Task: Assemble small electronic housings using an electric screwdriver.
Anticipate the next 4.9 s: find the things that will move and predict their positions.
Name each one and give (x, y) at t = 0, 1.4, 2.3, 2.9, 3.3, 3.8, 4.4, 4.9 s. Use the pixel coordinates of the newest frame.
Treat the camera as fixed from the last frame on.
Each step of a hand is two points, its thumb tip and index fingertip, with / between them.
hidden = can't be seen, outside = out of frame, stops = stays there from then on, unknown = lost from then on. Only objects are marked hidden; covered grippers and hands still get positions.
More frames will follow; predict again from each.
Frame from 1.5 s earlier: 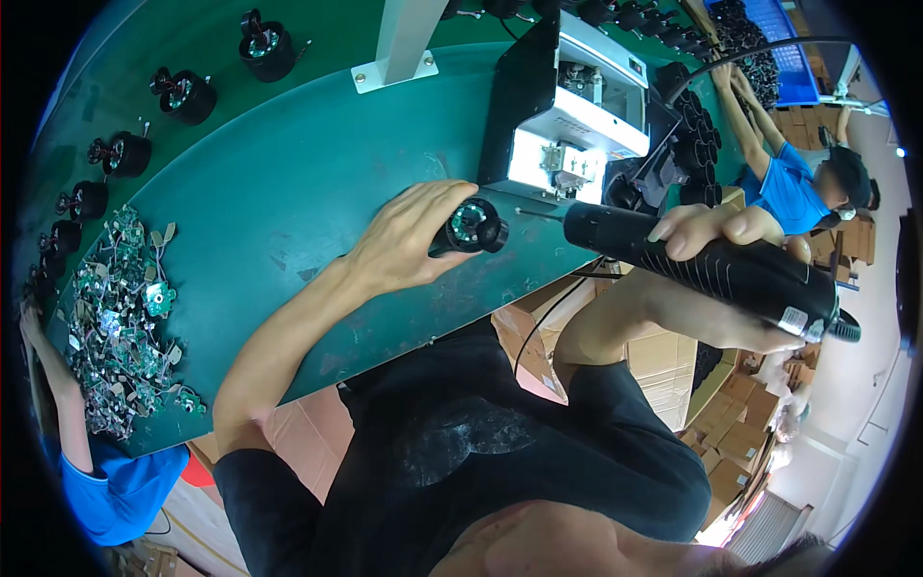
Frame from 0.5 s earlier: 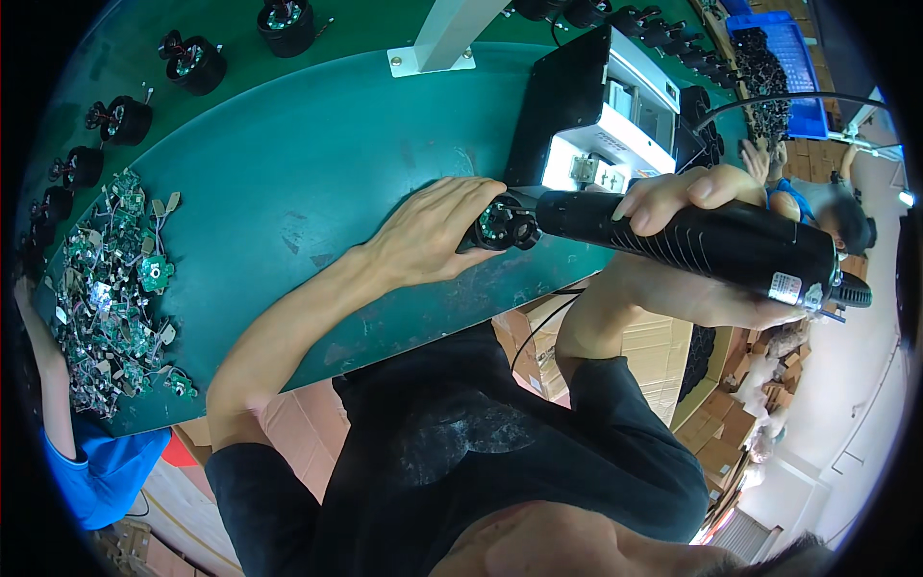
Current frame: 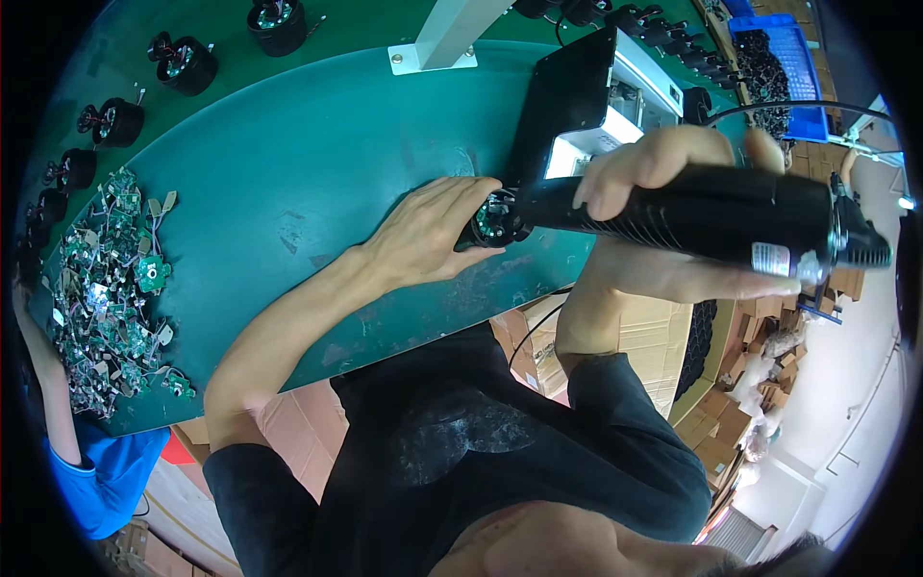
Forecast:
black electric screwdriver: (692, 213) (675, 259) (732, 308) (701, 294) (722, 299) (734, 257) (734, 257) (721, 267)
black cylindrical housing: (492, 218) (315, 8) stops
black cylindrical housing: hidden outside (395, 152) (476, 177) stops
left hand: (489, 245)/(500, 187) outside (383, 184)/(386, 163) (484, 211)/(477, 191) (485, 213)/(476, 194) (486, 214)/(472, 196) (482, 214)/(465, 199) (486, 213)/(474, 195)
right hand: (779, 305)/(779, 122) (654, 240)/(697, 225) (757, 364)/(782, 265) (770, 359)/(804, 256) (778, 382)/(819, 275) (786, 337)/(804, 228) (791, 344)/(804, 222) (793, 341)/(801, 220)

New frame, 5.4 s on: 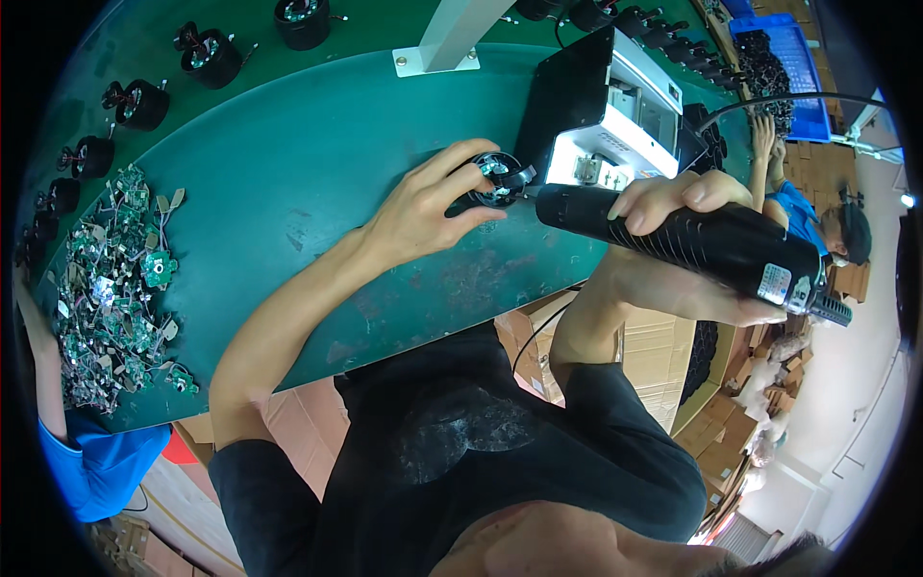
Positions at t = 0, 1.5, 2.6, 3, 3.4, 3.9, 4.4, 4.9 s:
black electric screwdriver: (681, 239) (707, 275) (671, 250) (649, 255) hidden hidden hidden (655, 273)
black cylindrical housing: (490, 180) (514, 240) outside (351, 5) stops
left hand: (494, 209)/(486, 190) (507, 267)/(489, 257) outside outside unknown
right hand: (772, 331)/(796, 202) (780, 363)/(811, 249) (744, 302)/(724, 212) (697, 299)/(666, 197) (713, 295)/(691, 206) (696, 315)/(684, 224) (685, 319)/(673, 221) (697, 333)/(684, 222)

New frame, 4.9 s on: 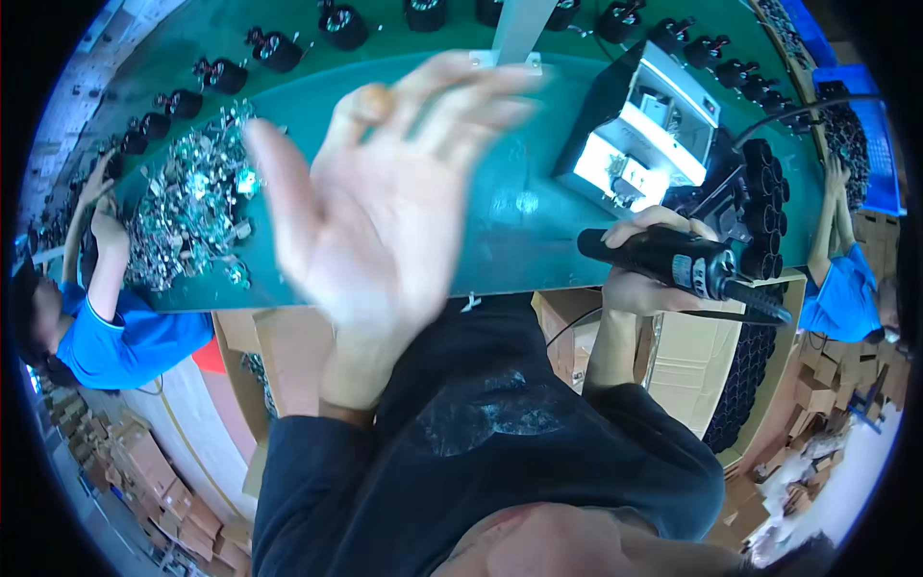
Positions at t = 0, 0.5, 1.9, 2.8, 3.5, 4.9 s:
black electric screwdriver: (659, 258) (656, 253) (671, 251) (718, 267) (722, 284) (708, 269)
black cylindrical housing: (490, 10) (485, 1) (429, 16) (516, 176) (520, 186) (534, 179)
left hand: (249, 129)/(391, 88) (482, 31)/(479, 4) (449, 35)/(426, 21) (518, 206)/(510, 176) (514, 211)/(525, 179) (537, 201)/(535, 169)
right hand: (696, 328)/(693, 214) (696, 313)/(696, 212) (726, 302)/(731, 222) (788, 345)/(807, 230) (775, 401)/(813, 264) (780, 362)/(811, 232)

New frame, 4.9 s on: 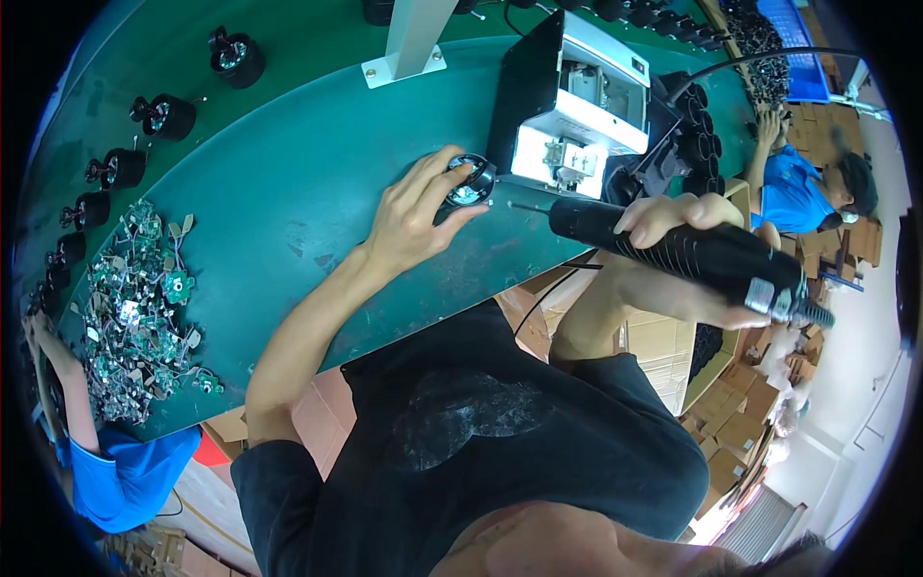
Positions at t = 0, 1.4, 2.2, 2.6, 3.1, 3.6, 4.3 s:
black electric screwdriver: (678, 251) (699, 218) (642, 193) (632, 202) (624, 223) (627, 232) (700, 212)
black cylindrical housing: (466, 182) (466, 190) (471, 195) (464, 198) (256, 42) stops
black cylindrical housing: (378, 9) (378, 9) (378, 9) (378, 9) (378, 9) outside (465, 173)
left hand: (475, 205)/(466, 174) (474, 216)/(464, 159) (477, 221)/(473, 168) (476, 222)/(474, 170) (300, 43)/(252, 36) (351, 17)/(327, 7) (449, 202)/(446, 176)
right hand: (760, 322)/(778, 205) (775, 282)/(772, 177) (742, 274)/(744, 134) (730, 292)/(733, 144) (694, 272)/(678, 177) (674, 271)/(667, 182) (758, 289)/(772, 178)

